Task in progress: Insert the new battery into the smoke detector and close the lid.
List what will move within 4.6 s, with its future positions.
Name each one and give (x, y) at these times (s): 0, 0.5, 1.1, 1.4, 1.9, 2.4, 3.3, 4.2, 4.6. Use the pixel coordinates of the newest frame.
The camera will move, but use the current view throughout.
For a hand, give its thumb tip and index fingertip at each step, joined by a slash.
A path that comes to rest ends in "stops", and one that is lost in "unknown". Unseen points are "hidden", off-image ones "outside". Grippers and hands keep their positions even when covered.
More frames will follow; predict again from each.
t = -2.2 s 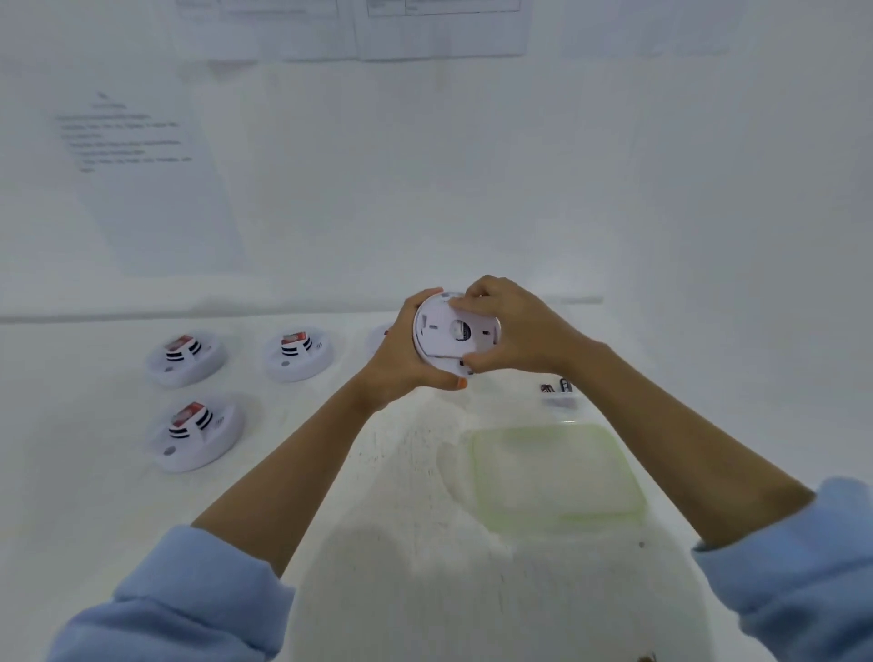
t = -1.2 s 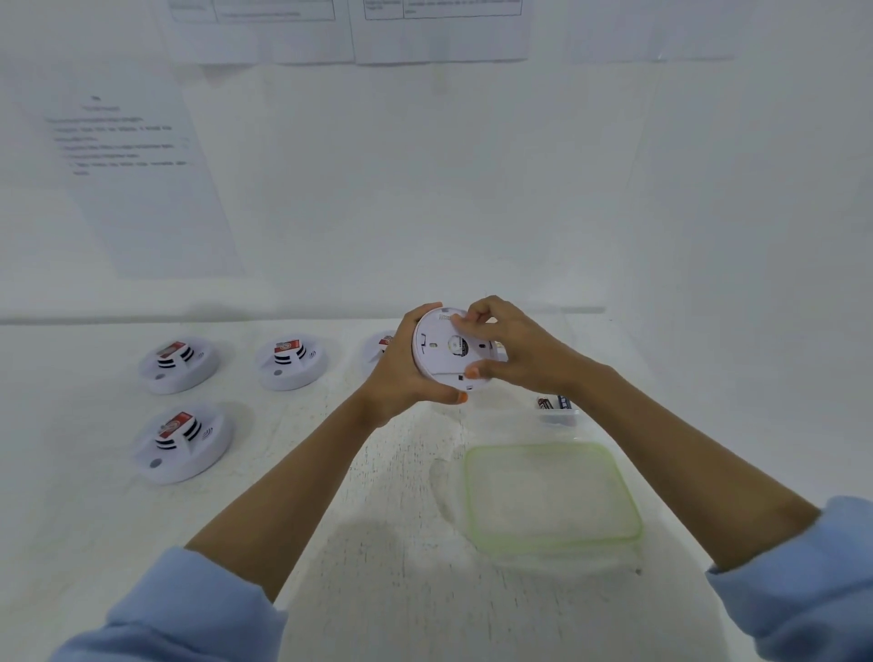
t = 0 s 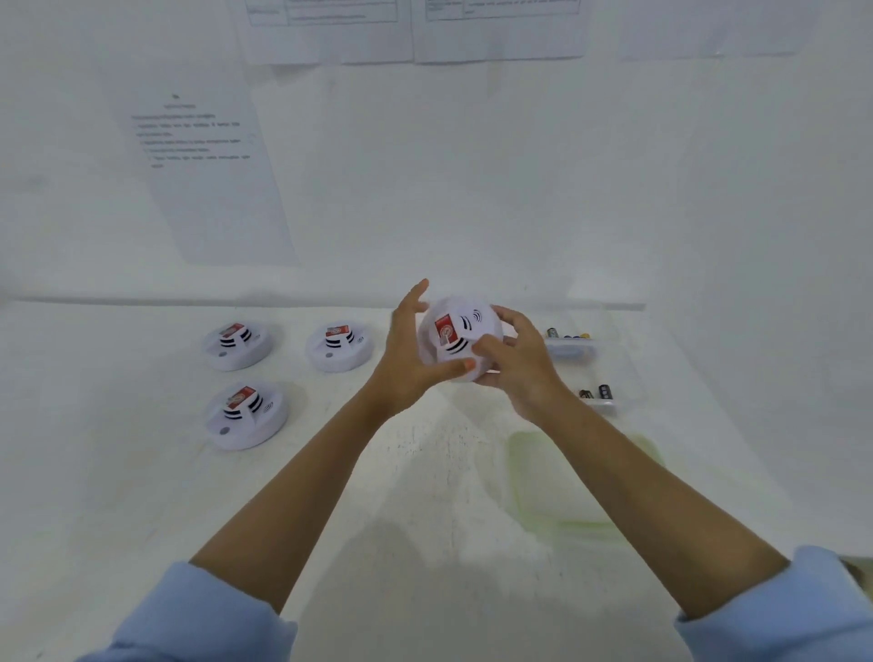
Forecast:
white round smoke detector: (460, 338) (380, 392) (382, 395) stops
left hand: (474, 362)/(431, 283) (374, 420)/(371, 364) (371, 420)/(377, 364) (370, 419)/(376, 365) (371, 420)/(375, 365) (371, 421)/(375, 364) (368, 421)/(374, 368) stops
right hand: (472, 345)/(483, 307) (378, 410)/(407, 365) (374, 424)/(412, 376) (374, 423)/(410, 377) (376, 423)/(412, 377) (374, 426)/(401, 374) (392, 412)/(399, 372) stops

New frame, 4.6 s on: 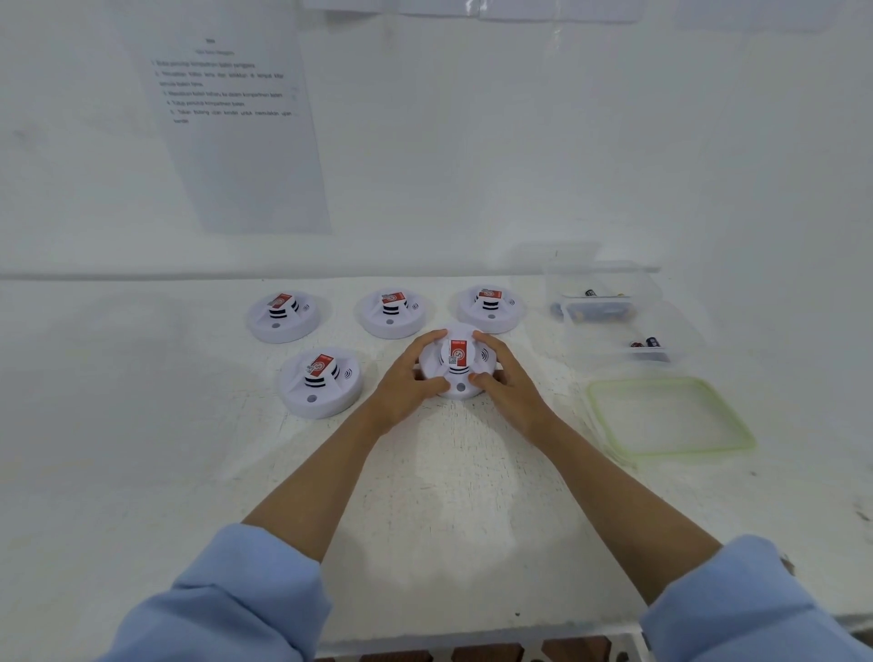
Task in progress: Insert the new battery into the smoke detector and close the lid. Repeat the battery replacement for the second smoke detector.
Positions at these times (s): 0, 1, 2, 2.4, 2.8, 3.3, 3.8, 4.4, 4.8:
white round smoke detector: (490, 306) (490, 306) (490, 306) (489, 305) (501, 268) (625, 260) (645, 281) (636, 280) (636, 281)
left hand: (450, 383)/(448, 335) (447, 378)/(441, 333) (483, 324)/(461, 284) (511, 331)/(476, 290) (526, 292)/(498, 268) (649, 293)/(608, 237) (662, 325)/(622, 247) (660, 321)/(616, 249) (654, 324)/(625, 251)
right hand: (471, 372)/(472, 334) (470, 373)/(474, 338) (498, 297)/(504, 280) (492, 293)/(496, 286) (500, 256)/(505, 245) (667, 236)/(651, 228) (647, 277)/(643, 260) (642, 282)/(644, 244) (641, 309)/(624, 256)

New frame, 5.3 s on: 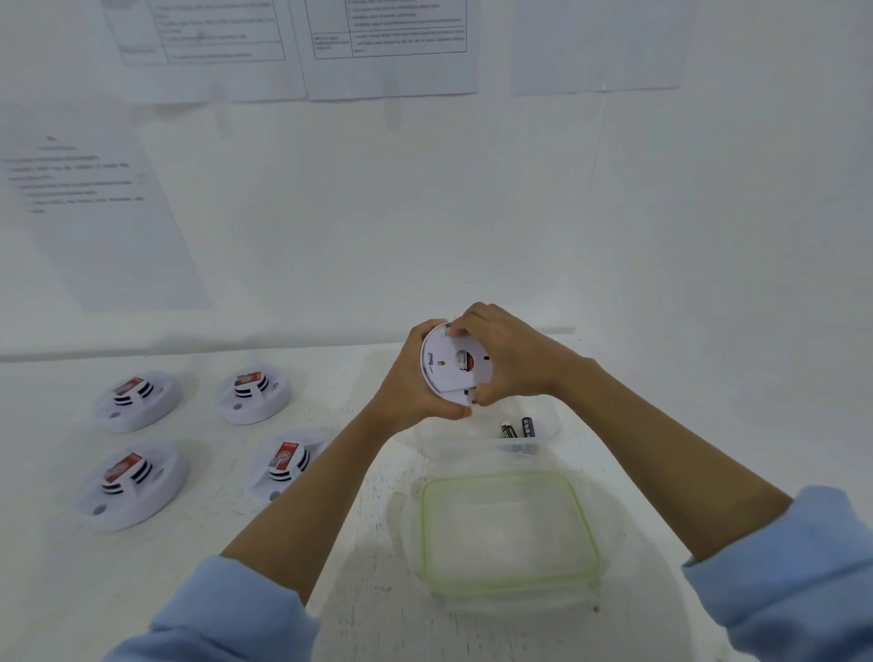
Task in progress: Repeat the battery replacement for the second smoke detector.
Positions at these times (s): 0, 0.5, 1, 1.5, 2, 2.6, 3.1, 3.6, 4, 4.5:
white round smoke detector: (457, 363) (450, 369) (458, 365) (452, 366) (427, 396) (441, 410) (425, 374) (430, 365) (438, 364) (436, 368)
white mounting plate lid: (462, 360) (457, 366) (465, 362) (465, 364) (498, 510) (504, 533) stops
red AA battery: hidden hidden hidden hidden (438, 391) (458, 407) (442, 376) (444, 366) (455, 368) (487, 432)
black AA battery: hidden hidden hidden hidden (450, 393) (471, 407) (452, 377) (458, 366) (466, 365) (455, 368)
left hand: (471, 416)/(452, 331) (465, 419)/(443, 334) (468, 417)/(450, 332) (469, 415)/(451, 339) (443, 455)/(410, 361) (464, 481)/(430, 371) (437, 425)/(418, 343) (441, 413)/(420, 337) (448, 415)/(427, 335) (447, 418)/(423, 336)
right hand: (469, 399)/(454, 337) (465, 403)/(451, 339) (475, 392)/(453, 329) (481, 398)/(457, 339) (527, 550)/(495, 497) (457, 436)/(446, 383) (446, 402)/(442, 363) (449, 376)/(441, 346) (448, 400)/(448, 359) (456, 377)/(471, 351)

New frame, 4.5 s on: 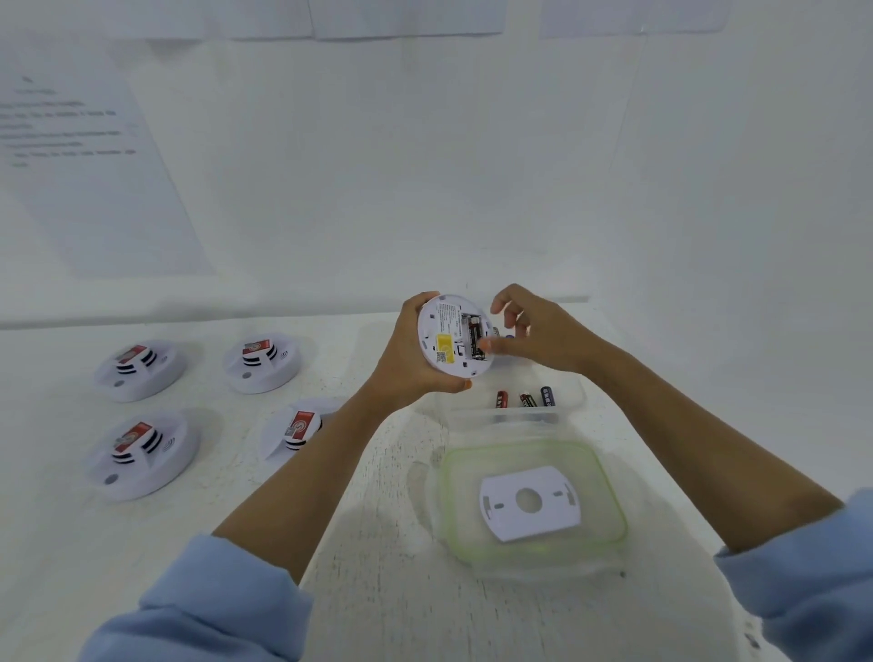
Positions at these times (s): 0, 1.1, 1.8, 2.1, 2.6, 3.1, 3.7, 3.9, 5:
white round smoke detector: (457, 336) (446, 326) (436, 308) (439, 310) (444, 310) (445, 306) (432, 303) stops
black AA battery: (476, 336) (512, 385) (524, 399) stops
blue and yellow AA battery: hidden hidden hidden hidden (460, 294) (460, 304) (444, 300) (442, 300) (447, 305)
left hand: (469, 387)/(442, 302) (462, 376)/(430, 294) (451, 350)/(421, 280) (455, 352)/(425, 281) (459, 358)/(428, 283) (461, 353)/(434, 276) (446, 348)/(418, 276) (446, 345)/(418, 274) (456, 353)/(423, 280)
right hand: (478, 345)/(492, 318) (501, 377)/(507, 373) (483, 338)/(488, 335) (486, 341)/(482, 343) (470, 295)/(463, 279) (461, 321)/(452, 285) (488, 320)/(481, 317) (488, 341)/(487, 344) (478, 271)/(465, 262)

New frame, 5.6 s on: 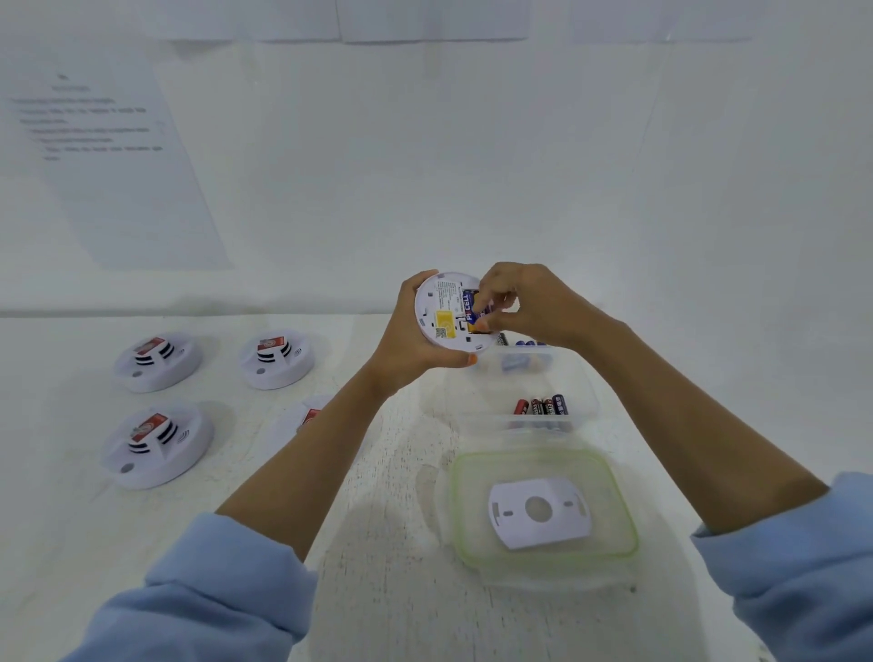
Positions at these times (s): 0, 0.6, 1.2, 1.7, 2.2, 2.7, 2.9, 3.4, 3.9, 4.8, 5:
white round smoke detector: (456, 313) (457, 316) (454, 309) (459, 319) (452, 387) (446, 402) (454, 373) (470, 332) (478, 320) (448, 303) (421, 307)
white mounting plate lid: (539, 510) (539, 510) (539, 510) (539, 510) (539, 510) (542, 468) (538, 363) (479, 332) (482, 317) hidden hidden
blue and yellow AA battery: (469, 308) (469, 313) (466, 306) (472, 318) (469, 385) (461, 401) (469, 372) hidden hidden hidden hidden
blue and yellow AA battery: (483, 311) (487, 300) (479, 302) (484, 318) (483, 385) (477, 401) (483, 372) hidden hidden hidden hidden
left hand: (470, 363)/(442, 285) (469, 365)/(439, 289) (477, 361)/(438, 283) (473, 374)/(445, 292) (474, 453)/(434, 348) (465, 474)/(422, 362) (471, 440)/(434, 335) (487, 386)/(464, 298) (493, 371)/(466, 286) (474, 346)/(428, 248) (446, 349)/(396, 254)
right hand: (479, 326)/(476, 313) (484, 300)/(482, 276) (474, 306)/(470, 274) (492, 315)/(479, 294) (550, 528)/(520, 463) (558, 502)/(529, 431) (543, 398)/(523, 330) (474, 368)/(461, 308) (486, 344)/(462, 290) (441, 319)/(448, 262) (432, 307)/(434, 254)

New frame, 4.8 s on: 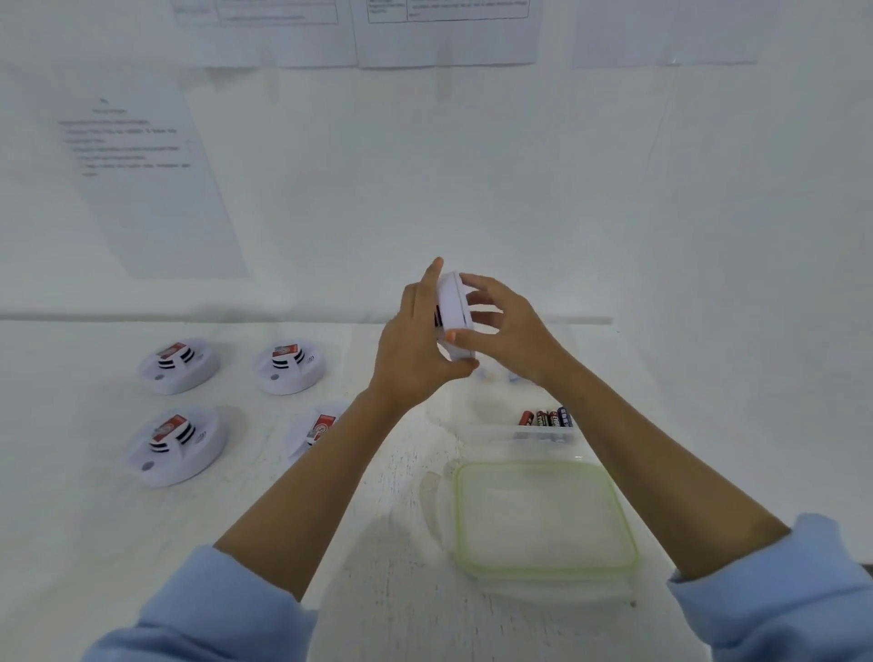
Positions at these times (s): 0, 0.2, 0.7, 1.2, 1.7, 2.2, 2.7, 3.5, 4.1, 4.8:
white round smoke detector: (454, 315) (428, 318) (368, 339) (379, 348) (383, 351) (386, 351) (386, 352) (392, 356) stops
left hand: (479, 357)/(436, 262) (451, 360)/(405, 267) (355, 352)/(356, 316) (370, 366)/(371, 324) (371, 370)/(373, 326) (374, 369)/(376, 326) (375, 371)/(379, 333) (382, 373)/(386, 335) stops
right hand: (446, 330)/(455, 276) (439, 319)/(442, 267) (365, 349)/(386, 313) (381, 367)/(382, 352) (383, 369)/(397, 336) (380, 373)/(413, 334) (391, 365)/(401, 332) (397, 369)/(406, 337) stops

